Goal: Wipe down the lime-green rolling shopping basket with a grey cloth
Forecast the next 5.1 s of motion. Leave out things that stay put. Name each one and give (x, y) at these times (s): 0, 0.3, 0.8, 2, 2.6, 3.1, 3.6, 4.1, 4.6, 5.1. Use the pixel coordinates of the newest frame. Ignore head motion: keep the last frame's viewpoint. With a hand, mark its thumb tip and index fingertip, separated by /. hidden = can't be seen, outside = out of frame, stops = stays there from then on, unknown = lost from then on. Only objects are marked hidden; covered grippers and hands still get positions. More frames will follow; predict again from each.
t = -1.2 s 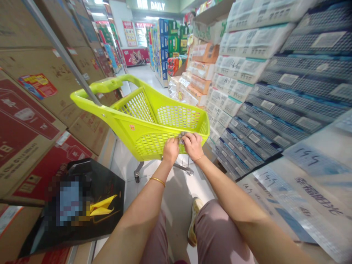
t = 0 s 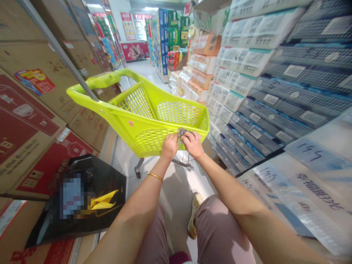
grey cloth: (182, 134) (181, 143) (188, 131) (183, 138) (182, 141) (187, 129) (183, 143) (187, 135) (188, 134) (185, 147)
left hand: (175, 138)/(178, 134) (177, 137)/(178, 134) (181, 141)/(182, 141) (179, 141)/(179, 143) (177, 143)/(178, 144) (180, 140)/(179, 143) (179, 140)/(179, 142) (181, 143)/(181, 141) (181, 145)/(183, 144) (180, 145)/(183, 146)
right hand: (182, 141)/(179, 139) (182, 148)/(180, 146) (189, 136)/(185, 132) (183, 140)/(181, 138) (181, 147)/(179, 145) (187, 133)/(184, 131) (185, 147)/(182, 145) (188, 138)/(185, 136) (188, 139)/(185, 136) (186, 151)/(183, 150)

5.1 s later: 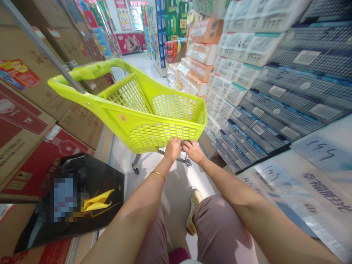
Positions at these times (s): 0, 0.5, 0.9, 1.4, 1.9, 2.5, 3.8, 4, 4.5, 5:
grey cloth: (184, 144) (186, 129) (184, 145) (188, 129) (183, 141) (191, 127) (188, 139) (188, 144) (192, 129) (189, 135)
left hand: (178, 142)/(181, 143) (180, 142)/(180, 144) (179, 142)/(180, 144) (180, 141)/(180, 144) (178, 142)/(180, 144) (184, 134)/(186, 133) (184, 136)/(185, 137) stops
right hand: (184, 148)/(181, 147) (186, 134)/(182, 132) (184, 149)/(181, 148) (189, 133)/(185, 131) (184, 146)/(181, 144) (193, 130)/(188, 128) (187, 144)/(184, 144) (186, 149)/(183, 148) (193, 132)/(189, 131) (190, 138)/(186, 136)

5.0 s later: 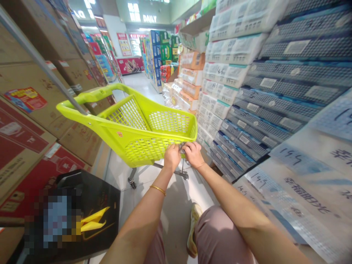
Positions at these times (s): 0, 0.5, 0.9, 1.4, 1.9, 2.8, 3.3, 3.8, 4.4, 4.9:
lime-green rolling shopping basket: (142, 129) (143, 129) (143, 129) (141, 130) (139, 133) (137, 136) (139, 138) stops
grey cloth: (183, 147) (186, 135) (186, 136) (180, 136) (177, 139) (186, 140) (168, 143) (185, 141) (180, 141) (168, 142)
left hand: (178, 148)/(179, 148) (181, 147)/(182, 148) (166, 133)/(167, 131) (166, 135)/(167, 138) (165, 139)/(167, 140) (161, 143)/(167, 142) (165, 143)/(168, 145) stops
right hand: (184, 150)/(181, 149) (187, 139)/(183, 134) (188, 138)/(184, 133) (182, 139)/(180, 134) (178, 142)/(176, 138) (185, 143)/(183, 140) (169, 145)/(168, 141) (185, 144)/(184, 141) (180, 143)/(179, 141) (170, 144)/(168, 140)

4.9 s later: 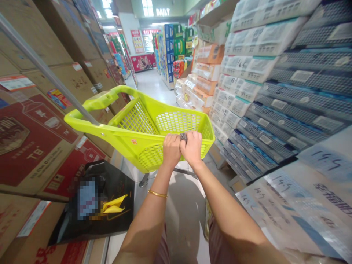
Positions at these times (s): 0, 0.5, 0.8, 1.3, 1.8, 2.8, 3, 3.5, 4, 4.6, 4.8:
grey cloth: (184, 138) (186, 138) (186, 138) (172, 136) (178, 136) (172, 138) (172, 138) (179, 137) (183, 137) (175, 138) (161, 139)
left hand: (182, 140)/(183, 139) (170, 139)/(172, 138) (171, 139)/(173, 139) (168, 140)/(172, 140) (170, 140)/(172, 141) (169, 141)/(171, 142) (168, 141)/(171, 141) (169, 141)/(171, 141) (168, 142)/(171, 139) (154, 140)/(160, 140) (155, 139)/(159, 140)
right hand: (186, 140)/(184, 137) (186, 141)/(183, 135) (186, 140)/(183, 134) (173, 140)/(171, 133) (178, 139)/(177, 134) (173, 141)/(171, 136) (173, 141)/(171, 136) (178, 141)/(176, 136) (182, 140)/(181, 135) (175, 141)/(173, 135) (162, 143)/(160, 135)

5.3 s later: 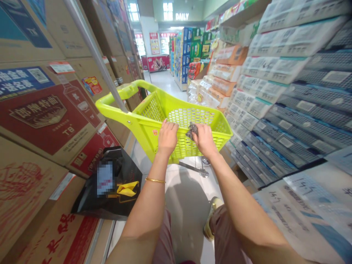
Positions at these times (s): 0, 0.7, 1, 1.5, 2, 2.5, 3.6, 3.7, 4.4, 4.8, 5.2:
grey cloth: (193, 131) (182, 127) (182, 129) (199, 123) (187, 131) (182, 130) (192, 130) (195, 131) (186, 128) (201, 130) (184, 128)
right hand: (193, 133)/(192, 124) (181, 128)/(180, 122) (180, 135)/(176, 123) (197, 120)/(199, 115) (186, 138)/(187, 125) (183, 135)/(181, 126) (190, 137)/(191, 127) (192, 136)/(194, 127) (185, 134)/(185, 126) (198, 133)/(199, 127) (182, 132)/(183, 125)

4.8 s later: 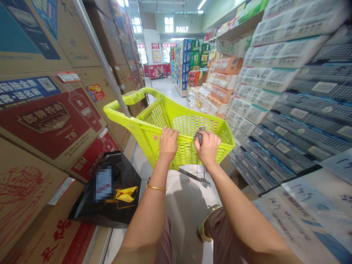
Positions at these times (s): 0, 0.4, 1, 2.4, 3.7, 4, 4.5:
grey cloth: (200, 136) (183, 134) (199, 135) (183, 133) (181, 133) (195, 135) (180, 132)
left hand: (177, 135)/(180, 135) (178, 135)/(180, 137) (172, 132)/(175, 129) (173, 131)/(175, 131) stops
right hand: (196, 139)/(197, 133) (181, 137)/(182, 131) (197, 137)/(197, 134) (182, 137)/(182, 130) (180, 138)/(180, 130) (192, 140)/(193, 133) (177, 135)/(178, 129)

